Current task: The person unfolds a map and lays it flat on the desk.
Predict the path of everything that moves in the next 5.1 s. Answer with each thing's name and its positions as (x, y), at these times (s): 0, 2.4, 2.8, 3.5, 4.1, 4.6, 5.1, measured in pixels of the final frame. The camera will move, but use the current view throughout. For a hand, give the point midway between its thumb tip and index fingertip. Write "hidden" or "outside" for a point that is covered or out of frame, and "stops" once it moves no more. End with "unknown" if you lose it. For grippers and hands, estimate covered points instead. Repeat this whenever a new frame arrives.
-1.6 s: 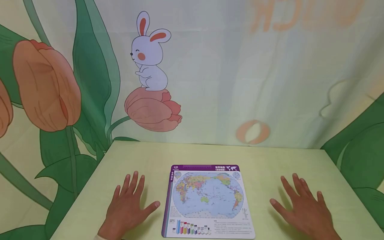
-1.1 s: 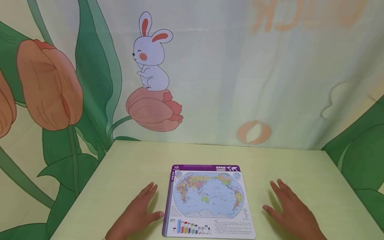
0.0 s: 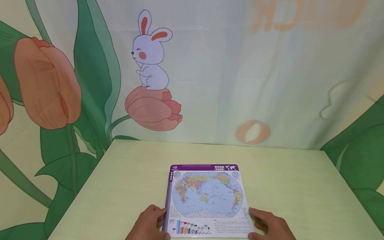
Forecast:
folded world map with purple border: (206, 199) (202, 194) stops
left hand: (170, 214) (185, 228) (194, 232) unknown
right hand: (243, 215) (243, 193) (243, 186) (241, 181) (236, 188) (219, 206) (205, 223)

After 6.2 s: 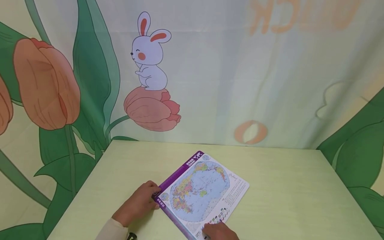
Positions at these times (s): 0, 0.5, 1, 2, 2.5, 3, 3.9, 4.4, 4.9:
left hand: (163, 191) (164, 192) (166, 198) (172, 214) (171, 211) stops
right hand: (199, 235) (199, 235) (207, 225) (222, 215) (217, 216) (200, 213) (178, 210) (176, 211) (177, 213)

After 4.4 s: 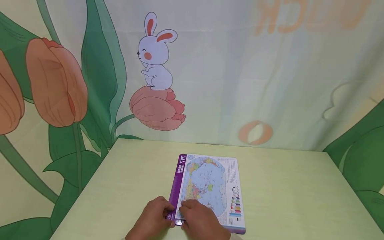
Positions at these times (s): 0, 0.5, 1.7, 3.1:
right hand: (181, 211) (182, 213) (202, 221) (221, 200)

